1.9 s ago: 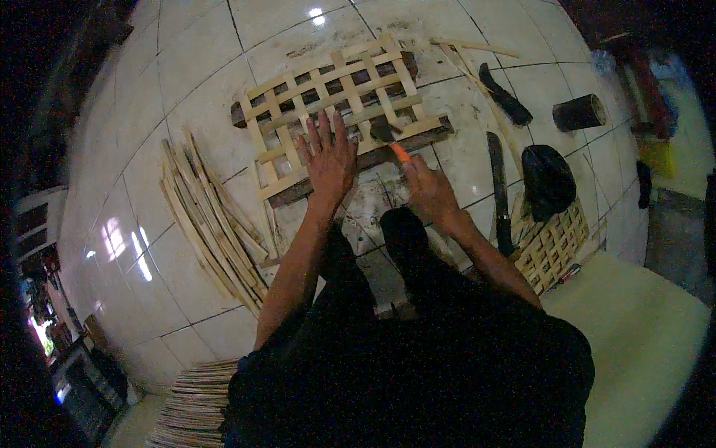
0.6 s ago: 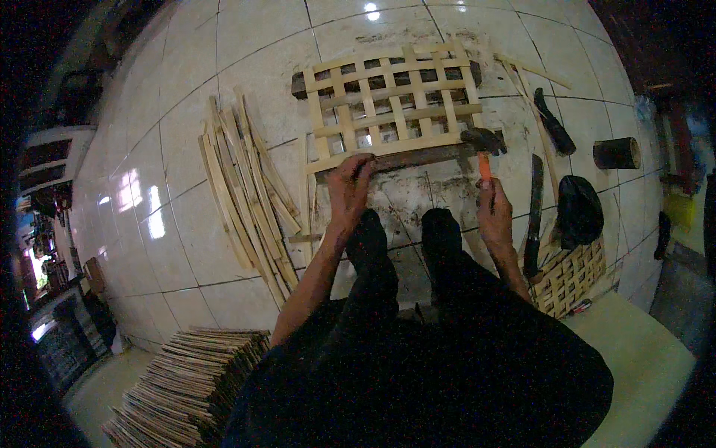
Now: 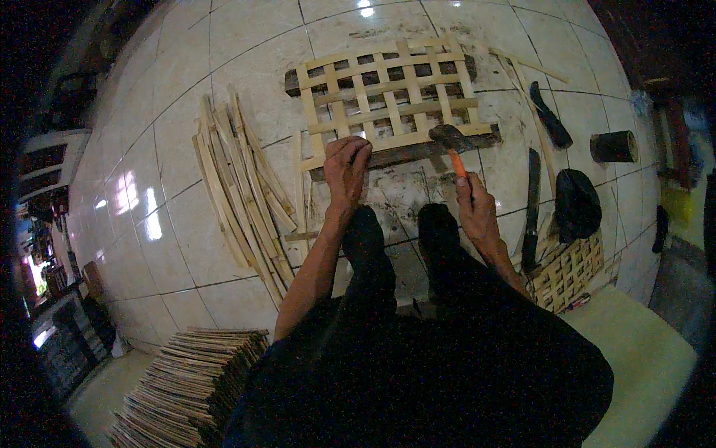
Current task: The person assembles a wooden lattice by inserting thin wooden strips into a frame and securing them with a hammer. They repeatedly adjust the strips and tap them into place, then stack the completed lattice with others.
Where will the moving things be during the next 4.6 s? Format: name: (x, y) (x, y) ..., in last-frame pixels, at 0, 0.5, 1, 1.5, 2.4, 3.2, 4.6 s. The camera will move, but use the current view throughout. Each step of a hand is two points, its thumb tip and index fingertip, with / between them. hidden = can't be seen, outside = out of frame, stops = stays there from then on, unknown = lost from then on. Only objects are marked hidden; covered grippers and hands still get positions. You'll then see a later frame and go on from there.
claw hammer with orange handle: (458, 164) (409, 164) (405, 157) (410, 153) (407, 165) (491, 213) (491, 213)
machete with dark blade: (531, 209) (531, 209) (531, 209) (531, 209) (531, 209) (535, 204) (476, 197)
left hand: (367, 150)/(366, 145) (372, 152)/(369, 145) (357, 144)/(346, 123) (358, 146)/(340, 120) (355, 147)/(340, 122) (401, 143)/(402, 125) (419, 146)/(410, 130)
right hand: (461, 179)/(459, 183) (417, 178)/(421, 177) (414, 173)/(418, 170) (412, 170)/(415, 163) (413, 179)/(407, 159) (513, 221)/(531, 217) (469, 230)/(481, 222)

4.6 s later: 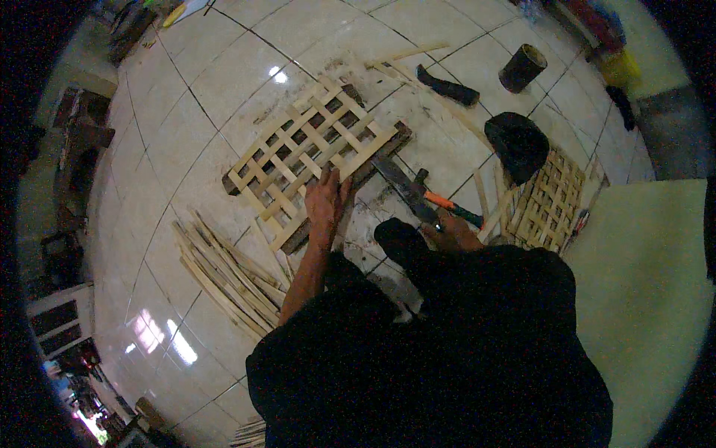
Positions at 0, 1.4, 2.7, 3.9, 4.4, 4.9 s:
claw hammer with orange handle: (439, 200) (439, 200) (439, 200) (441, 202) (401, 119) (353, 94)
woven wooden lattice: (310, 159) (307, 158) (297, 142) (305, 174) stops
machete with dark blade: (412, 196) (405, 189) (396, 209) (461, 177) stops
left hand: (348, 181)/(335, 172) (344, 181)/(332, 171) (321, 155)/(316, 146) (280, 142)/(274, 133) (306, 145)/(282, 131) (310, 144)/(286, 131)
right hand: (428, 225)/(437, 212) (427, 230)/(428, 219) (440, 240)/(440, 222) (460, 217)/(463, 207) (420, 139)/(420, 125) (368, 108)/(377, 101)

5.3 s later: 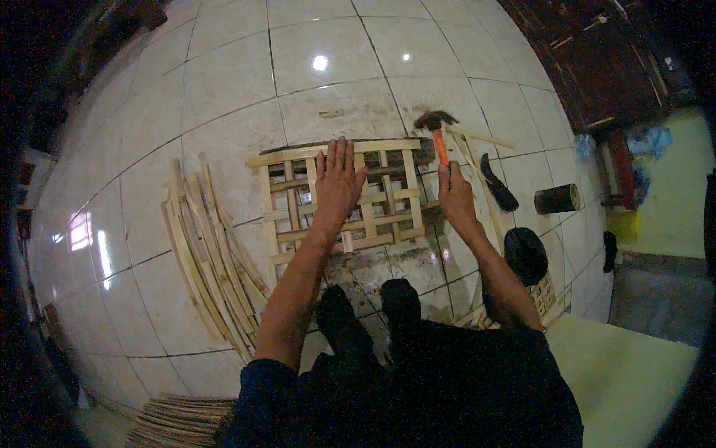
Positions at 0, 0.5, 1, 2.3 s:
claw hammer with orange handle: (441, 148) (389, 151) (394, 147) (348, 151)
woven wooden lattice: (341, 194) (343, 199) (342, 196) (361, 200)
left hand: (363, 170)/(349, 142) (361, 177)/(345, 149) (362, 175)/(345, 147) (313, 168)/(308, 191)
right hand: (442, 169)/(445, 171) (402, 174)/(411, 173) (396, 177)/(404, 176) (364, 172)/(372, 164)

